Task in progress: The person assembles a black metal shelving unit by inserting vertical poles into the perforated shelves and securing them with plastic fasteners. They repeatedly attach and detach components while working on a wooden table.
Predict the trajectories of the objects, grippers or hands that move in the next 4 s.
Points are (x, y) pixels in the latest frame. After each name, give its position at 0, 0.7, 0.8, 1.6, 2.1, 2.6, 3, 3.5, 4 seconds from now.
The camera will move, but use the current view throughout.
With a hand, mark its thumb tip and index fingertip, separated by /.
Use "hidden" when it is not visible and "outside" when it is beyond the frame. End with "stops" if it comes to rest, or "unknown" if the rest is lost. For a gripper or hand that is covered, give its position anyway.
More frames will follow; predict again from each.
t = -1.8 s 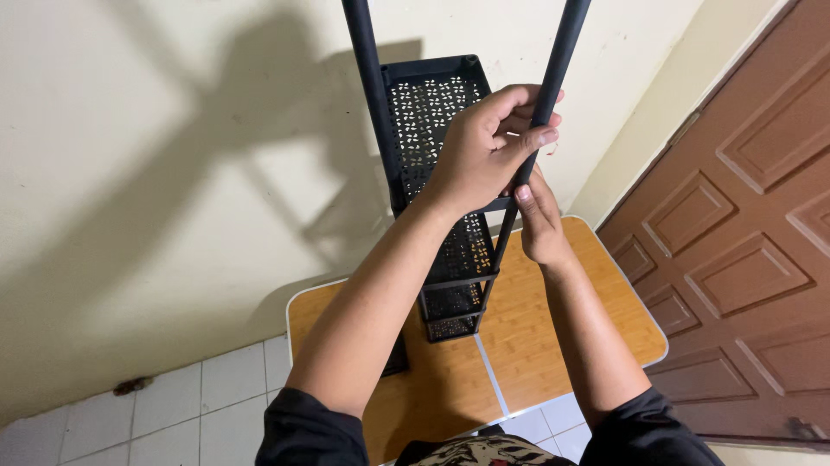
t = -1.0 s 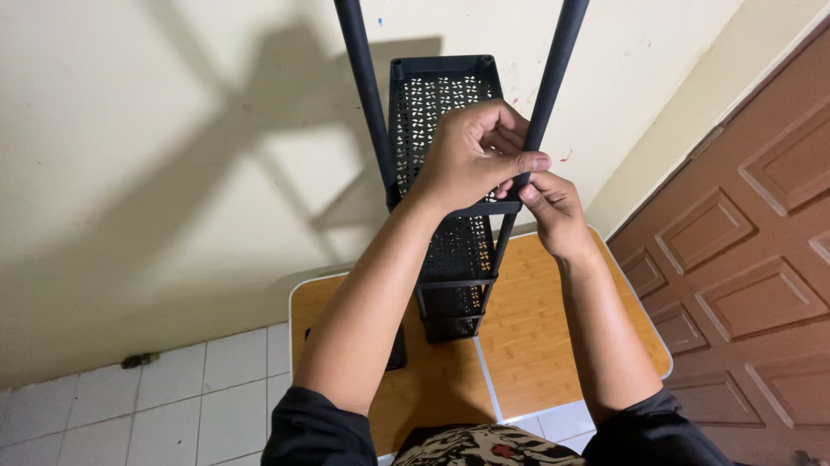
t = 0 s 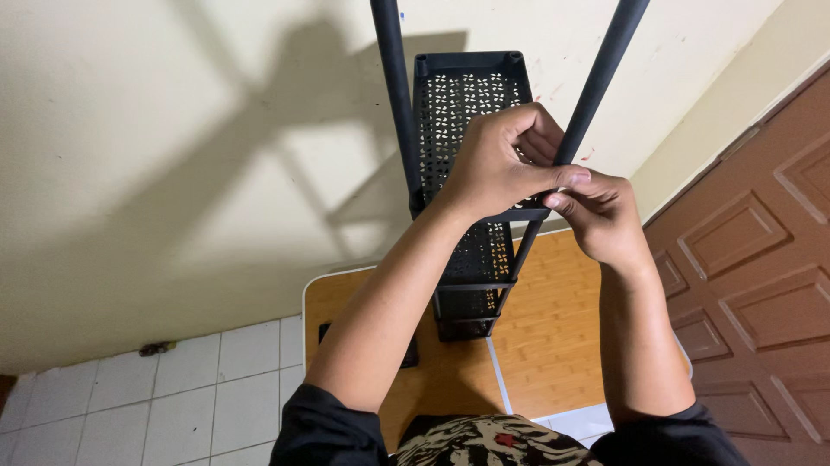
black metal pole: (595, 85) (602, 86) (601, 86) (601, 91) (609, 90) (615, 96) (608, 96) stops
left hand: (583, 177)/(559, 154) (586, 180)/(564, 163) (587, 183)/(569, 159) (580, 187)/(560, 167) (586, 188)/(564, 161) (590, 186)/(567, 168) (588, 185)/(566, 167) (579, 187)/(558, 169) (579, 190)/(562, 175)

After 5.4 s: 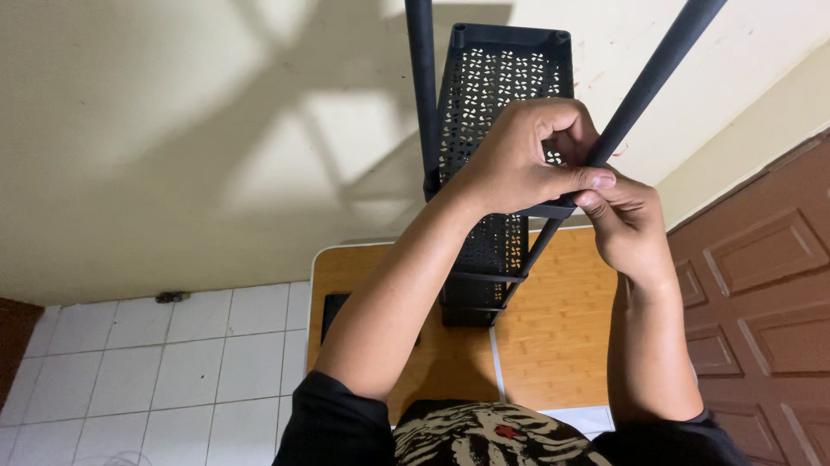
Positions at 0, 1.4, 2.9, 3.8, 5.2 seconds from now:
black metal pole: (648, 85) (642, 85) (632, 82) (635, 82) (637, 75)
left hand: (610, 181)/(579, 163) (607, 181)/(593, 155) (613, 175)/(596, 153) (618, 170)/(597, 149) (611, 156)/(609, 133)
right hand: (579, 190)/(569, 187) (572, 191)/(563, 180) (570, 189)/(561, 170) stops

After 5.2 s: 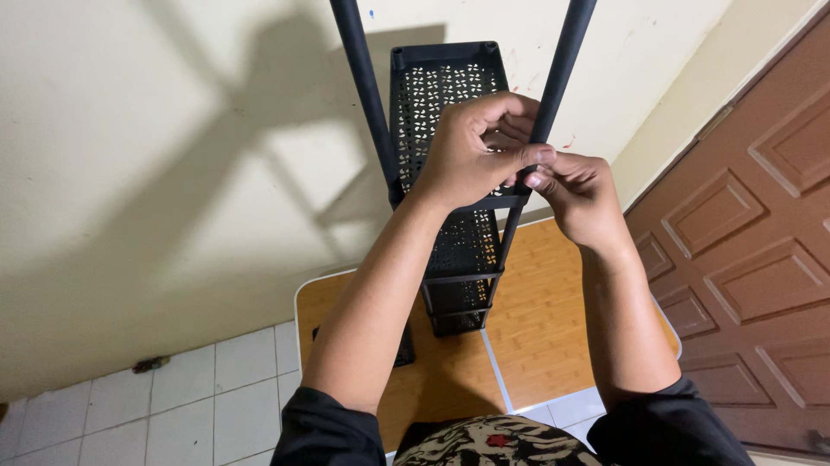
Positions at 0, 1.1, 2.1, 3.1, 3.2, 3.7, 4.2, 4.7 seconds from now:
black metal pole: (558, 78) (550, 88) (542, 89) (544, 92) (545, 95) (546, 99) (542, 79) (533, 83)
left hand: (549, 151)/(544, 130) (555, 140)/(541, 125) (541, 144)/(529, 122) (545, 139)/(532, 127) (546, 140)/(532, 127) (547, 138)/(533, 130) (545, 138)/(522, 135) (539, 139)/(517, 140)
right hand: (526, 175)/(514, 171) (525, 168)/(515, 155) (520, 155)/(507, 135) (519, 152)/(509, 137) (522, 154)/(512, 130) (525, 155)/(516, 141) (519, 158)/(509, 144) (516, 162)/(503, 151)

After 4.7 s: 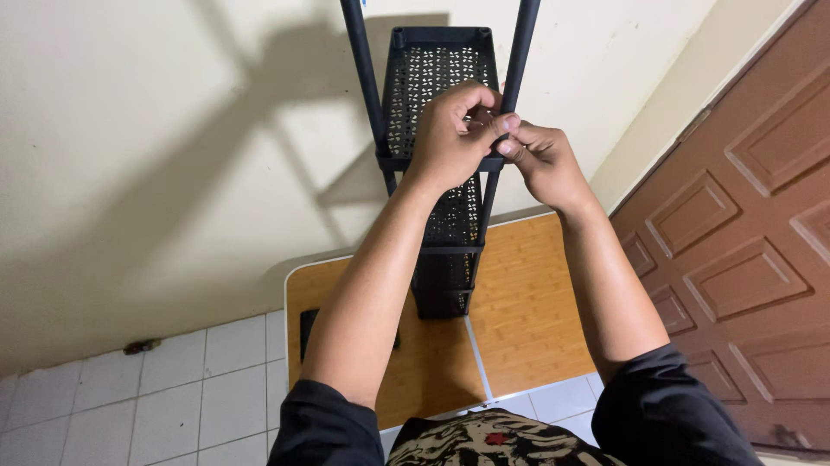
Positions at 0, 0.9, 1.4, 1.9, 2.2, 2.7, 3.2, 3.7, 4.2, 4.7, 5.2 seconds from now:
left hand: (519, 118)/(500, 119) (526, 125)/(508, 121) (530, 131)/(510, 117) (529, 125)/(515, 114) (531, 124)/(510, 112) (525, 116)/(508, 111) (528, 120)/(509, 109) (526, 118)/(503, 110) (520, 119)/(496, 114) (528, 127)/(502, 114) (523, 120)/(505, 114)
right hand: (500, 142)/(489, 131) (506, 138)/(497, 135) (510, 144)/(497, 138) (505, 141)/(497, 132) (514, 134)/(494, 130) (509, 132)/(495, 130) (509, 130)/(495, 114) (507, 134)/(495, 126) stops

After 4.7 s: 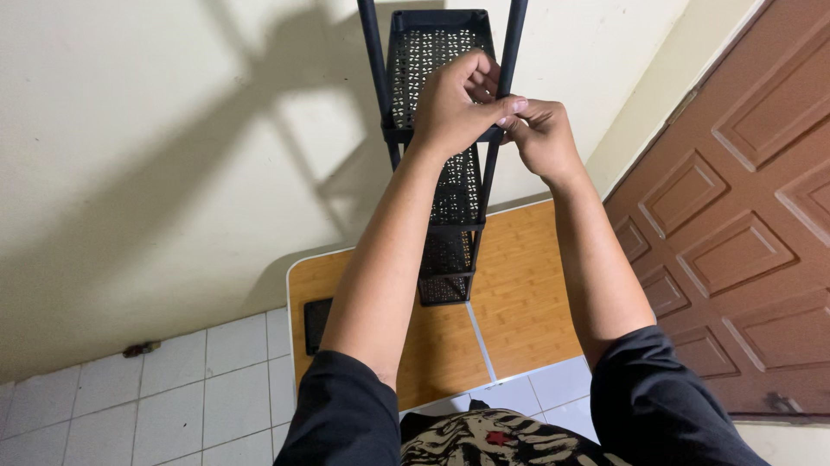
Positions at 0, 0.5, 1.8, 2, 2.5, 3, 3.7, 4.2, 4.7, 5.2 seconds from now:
black metal pole: (510, 52) (513, 51) (519, 53) (519, 53) (527, 49) (527, 50) (532, 49) stops
left hand: (523, 103)/(497, 91) (519, 96)/(500, 91) (522, 103)/(508, 89) (525, 100)/(508, 91) (528, 106)/(515, 91) (527, 100)/(513, 87) (531, 106)/(513, 97) (530, 104)/(526, 88) (532, 109)/(519, 91) (530, 103)/(528, 81)
right hand: (498, 115)/(491, 115) (496, 113)/(489, 110) (506, 117)/(491, 106) (507, 117)/(495, 107) (508, 116)/(496, 101) (512, 115)/(502, 112) (516, 122)/(504, 111) (511, 119)/(503, 101) (510, 124)/(499, 112) (520, 112)/(503, 109)

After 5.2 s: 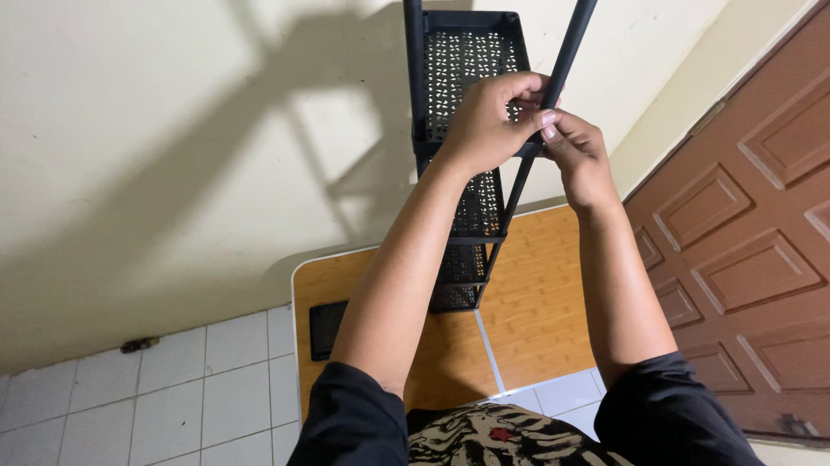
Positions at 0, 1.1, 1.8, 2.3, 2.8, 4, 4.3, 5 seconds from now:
black metal pole: (565, 58) (557, 60) (557, 62) (555, 60) (560, 60) (551, 56) (498, 52) (581, 61)
left hand: (557, 113)/(556, 91) (556, 118)/(547, 100) (548, 113)/(550, 93) (555, 115)/(546, 97) (550, 113)/(550, 92) (549, 96)/(546, 62) (545, 76)/(540, 52) (512, 42)/(513, 39)
right hand: (545, 121)/(527, 117) (538, 124)/(524, 115) (531, 128)/(525, 112) (537, 125)/(526, 116) (544, 125)/(530, 114) (533, 123)/(542, 103) (558, 111)/(563, 93) (670, 85)/(674, 72)

